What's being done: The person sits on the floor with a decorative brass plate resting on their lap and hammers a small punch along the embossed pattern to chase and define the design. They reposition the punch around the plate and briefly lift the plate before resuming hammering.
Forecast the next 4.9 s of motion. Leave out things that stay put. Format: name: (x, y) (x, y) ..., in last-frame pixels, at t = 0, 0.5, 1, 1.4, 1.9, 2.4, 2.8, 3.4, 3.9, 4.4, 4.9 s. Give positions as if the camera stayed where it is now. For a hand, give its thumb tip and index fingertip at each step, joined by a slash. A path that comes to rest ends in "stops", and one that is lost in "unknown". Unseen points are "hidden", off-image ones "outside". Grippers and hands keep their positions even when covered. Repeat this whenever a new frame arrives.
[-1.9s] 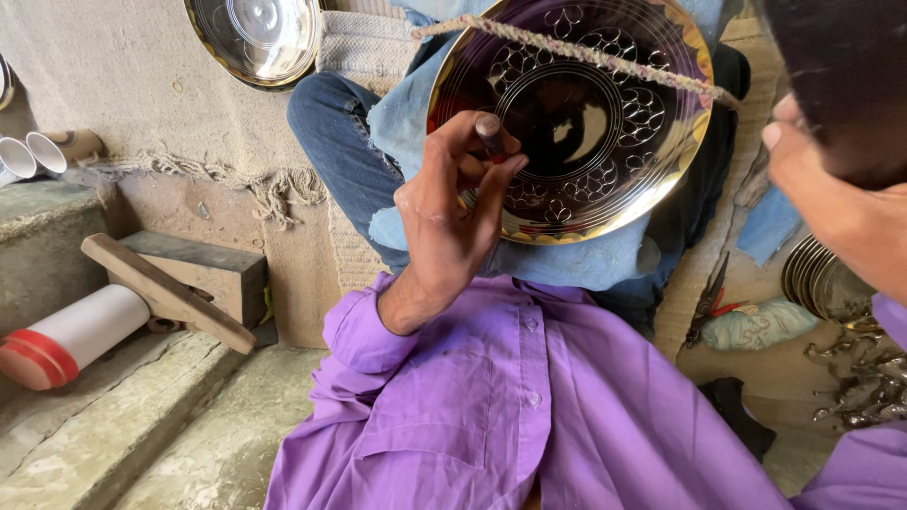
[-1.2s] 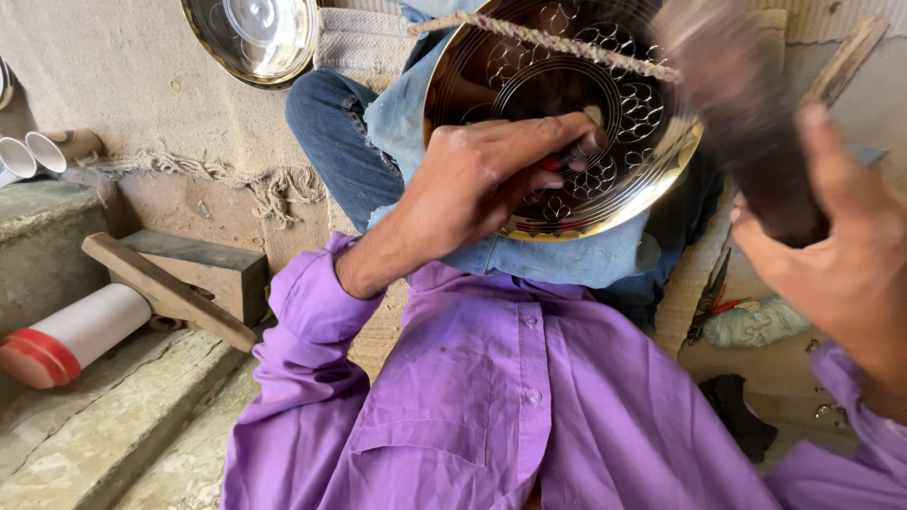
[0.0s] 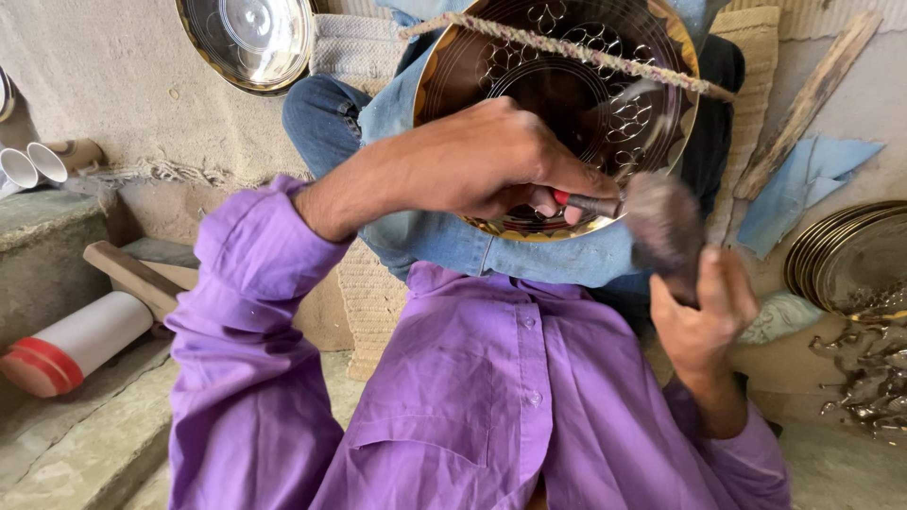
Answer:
engraved brass plate: (557, 111) (557, 111) (557, 111) (557, 111) (557, 111) (557, 111) (557, 111) (557, 111) (557, 111) (566, 104) (578, 101)
small metal punch with red band: (584, 204) (560, 143) (494, 132) (482, 128) (488, 128) (543, 132) (568, 147) (587, 171) (582, 179) (435, 31) (450, 91)
dark wooden mallet: (669, 241) (749, 133) (665, 91) (634, 112) (646, 80) (682, 118) (706, 142) (722, 191) (734, 220) (769, 134) (850, 65)
left hand: (544, 214)/(621, 187) (535, 168)/(564, 115) (514, 153)/(487, 110) (507, 146)/(471, 101) (510, 140)/(478, 102) (540, 155)/(553, 88) (551, 175)/(587, 114) (523, 182)/(613, 148) (550, 196)/(622, 166) (430, 55)/(426, 0) (449, 97)/(444, 65)
right hand: (660, 263)/(720, 244) (722, 207)/(781, 131) (743, 167)/(733, 73) (744, 175)/(696, 91) (750, 164)/(713, 77) (741, 184)/(744, 85) (713, 201)/(752, 130) (683, 241)/(763, 188) (679, 240)/(772, 208) (653, 204)/(787, 152) (701, 138)/(864, 68)

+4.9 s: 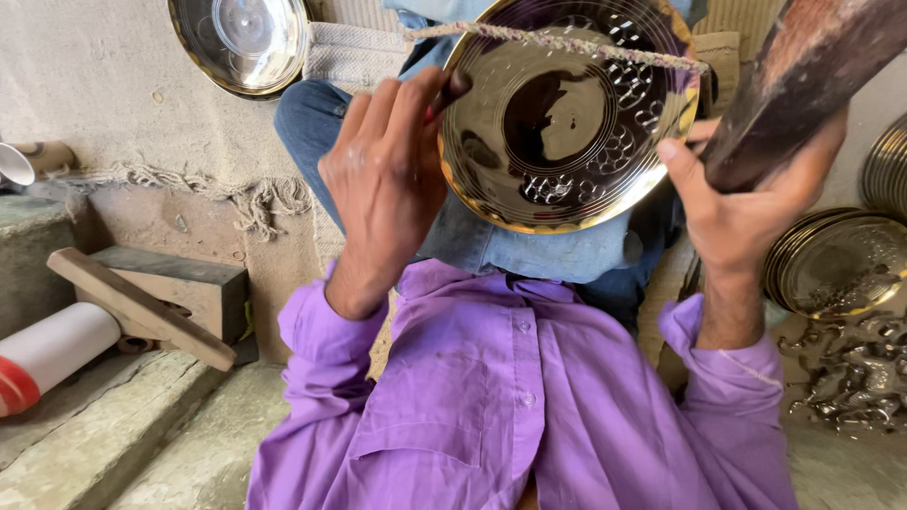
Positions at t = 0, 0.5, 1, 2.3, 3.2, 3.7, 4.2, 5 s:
small metal punch with red band: (445, 96) (427, 121) (561, 147) (597, 217) (586, 193) (568, 170) (465, 157) (491, 154)
dark wooden mallet: (801, 85) (815, 100) (777, 176) (788, 330) (736, 195) (722, 157) (666, 134) (623, 85)
left hand: (443, 103)/(440, 71) (422, 133)/(424, 107) (570, 173)/(577, 123) (566, 231)/(634, 201) (559, 217)/(612, 165) (539, 194)/(583, 135) (496, 176)/(459, 135) (505, 179)/(484, 136)
right hand: (674, 150)/(813, 87) (675, 162)/(782, 114) (661, 227)/(737, 195) (714, 307)/(833, 307) (669, 261)/(714, 216) (696, 228)/(752, 144) (708, 185)/(723, 108) (721, 137)/(675, 45)

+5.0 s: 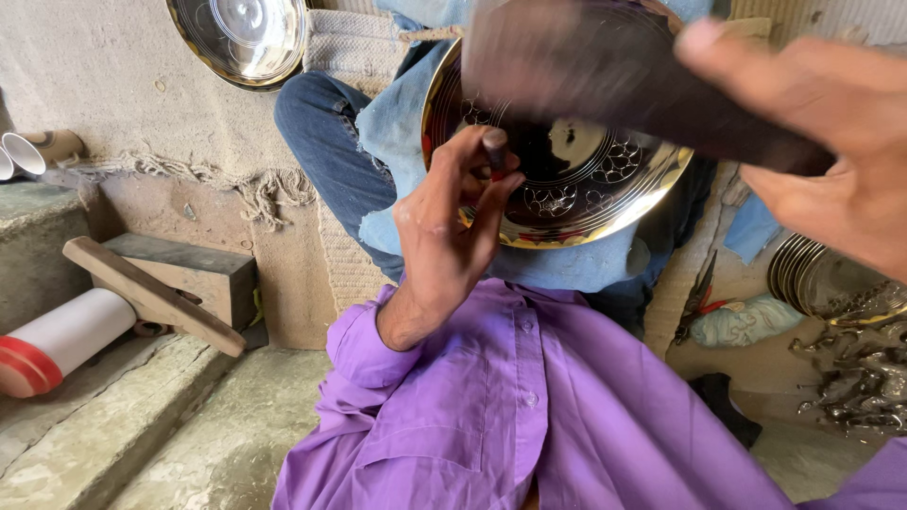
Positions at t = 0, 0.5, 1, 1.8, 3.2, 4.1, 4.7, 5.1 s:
small metal punch with red band: (496, 152) (523, 153) (538, 151) (581, 198) (485, 161) (522, 152) (578, 174) (595, 213)
dark wooden mallet: (638, 82) (646, 122) (724, 95) (790, 244) (625, 124) (690, 86) (753, 143) (762, 234)
left hand: (511, 177)/(489, 133) (526, 185)/(525, 127) (532, 186)/(540, 120) (551, 215)/(611, 179) (505, 177)/(476, 139) (532, 185)/(517, 133) (559, 209)/(589, 151) (550, 227)/(623, 195)
right hand: (741, 139)/(695, 44) (725, 176)/(688, 75) (707, 187)/(709, 81) (685, 280)/(804, 241) (746, 167)/(668, 93) (749, 177)/(717, 82) (727, 235)/(769, 158) (677, 266)/(741, 217)

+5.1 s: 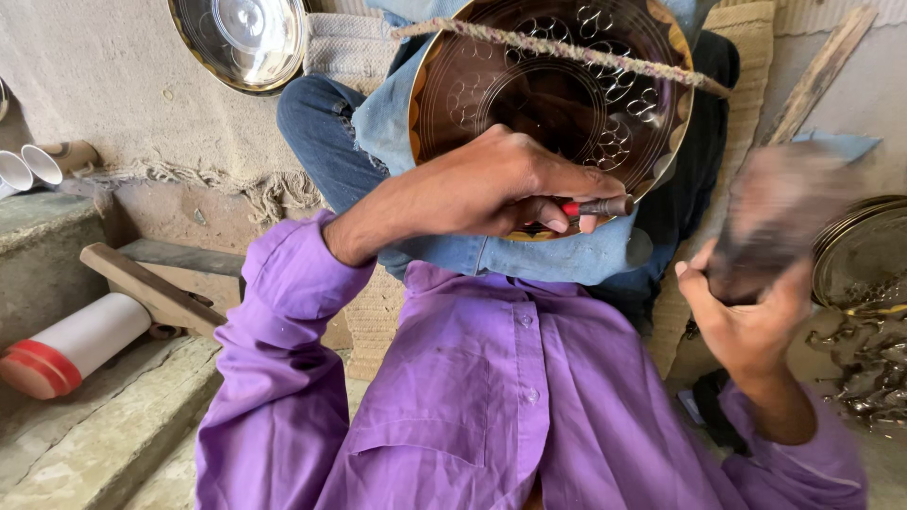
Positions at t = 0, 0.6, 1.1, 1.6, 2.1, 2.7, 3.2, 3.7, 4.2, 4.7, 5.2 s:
small metal punch with red band: (597, 207) (590, 210) (581, 182) (528, 144) (479, 150) (537, 143) (577, 169) (409, 27) (424, 94) (415, 132) (548, 127)
dark wooden mallet: (772, 224) (802, 284) (716, 210) (668, 113) (728, 67) (672, 85) (718, 135) (762, 131) (802, 56) (836, 145) (823, 129)
left hand: (552, 222)/(625, 187) (550, 224)/(626, 203) (553, 201)/(605, 155) (520, 174)/(527, 122) (505, 165)/(471, 131) (537, 174)/(539, 120) (544, 197)/(591, 144) (407, 53)/(395, 8) (420, 108)/(418, 80) (417, 131)/(408, 108) (545, 153)/(549, 87)
right hand: (686, 259)/(749, 207) (703, 271)/(839, 263) (693, 246)/(756, 202) (719, 186)/(745, 89) (760, 131)/(700, 42) (751, 156)/(726, 43) (713, 211)/(796, 111) (642, 204)/(769, 141) (679, 136)/(821, 56) (700, 157)/(818, 119) (694, 197)/(770, 157)

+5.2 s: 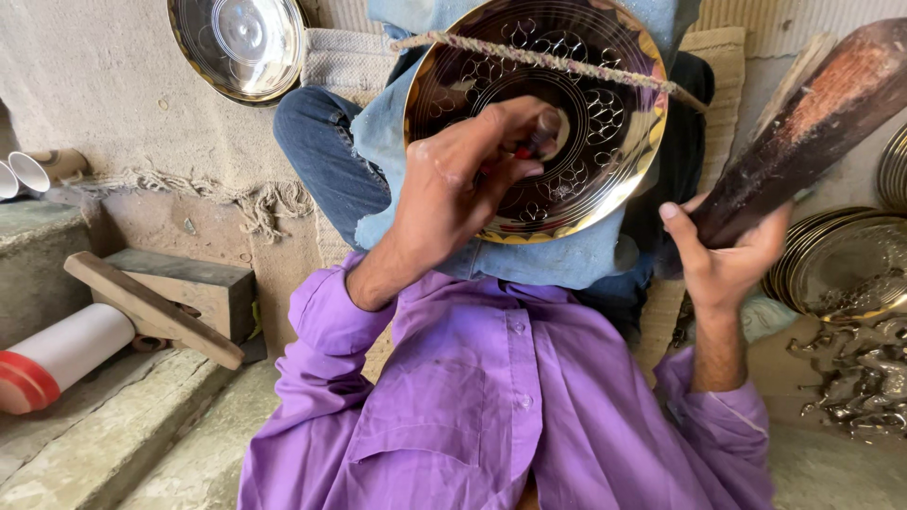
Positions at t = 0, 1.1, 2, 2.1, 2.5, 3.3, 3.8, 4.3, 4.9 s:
small metal punch with red band: (539, 137) (535, 149) (492, 146) (494, 147) (472, 154) (553, 144) (570, 167) (578, 186) (579, 187)
dark wooden mallet: (794, 144) (644, 131) (746, 66) (761, 69) (616, 110) (832, 202) (661, 170) (727, 198) (698, 219)
left hand: (535, 163)/(539, 100) (529, 169)/(550, 111) (504, 164)/(486, 120) (503, 166)/(487, 123) (502, 168)/(466, 143) (541, 174)/(559, 123) (541, 187)/(587, 137) (537, 201)/(604, 161) (545, 207)/(611, 168)
right hand: (676, 209)/(746, 171) (716, 185)/(747, 129) (739, 140)/(720, 75) (741, 140)/(720, 87) (738, 144)/(652, 76) (755, 205)/(789, 196) (681, 228)/(726, 160) (671, 251)/(740, 207) (652, 260)/(734, 227)

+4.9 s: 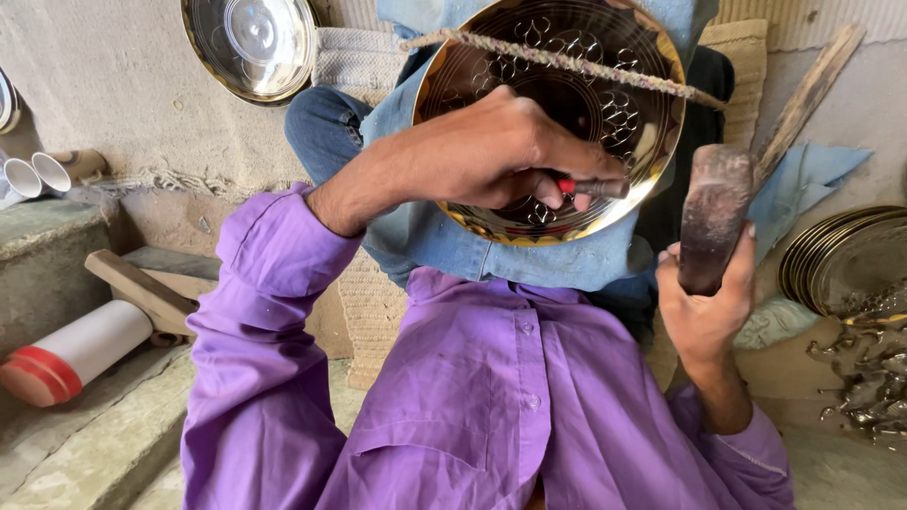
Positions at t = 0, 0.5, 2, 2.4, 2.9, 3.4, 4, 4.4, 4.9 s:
small metal punch with red band: (592, 187) (588, 194) (501, 148) (514, 145) (573, 158) (592, 194) (574, 154) (572, 170) (551, 155)
dark wooden mallet: (716, 218) (761, 228) (645, 84) (644, 90) (703, 145) (695, 218) (718, 229) (807, 215) (682, 144)
left hand: (557, 208)/(625, 168) (543, 200)/(625, 176) (521, 166)/(493, 129) (528, 167)/(506, 122) (559, 184)/(586, 120) (536, 205)/(618, 170) (554, 185)/(587, 146) (544, 195)/(591, 141) (534, 178)/(566, 122)
right hand: (667, 260)/(754, 227) (676, 248)/(730, 212) (771, 144)/(707, 49) (765, 161)/(694, 67) (747, 216)/(801, 122) (709, 261)/(758, 222) (663, 262)/(744, 221) (705, 246)/(834, 219) (705, 208)/(744, 129)

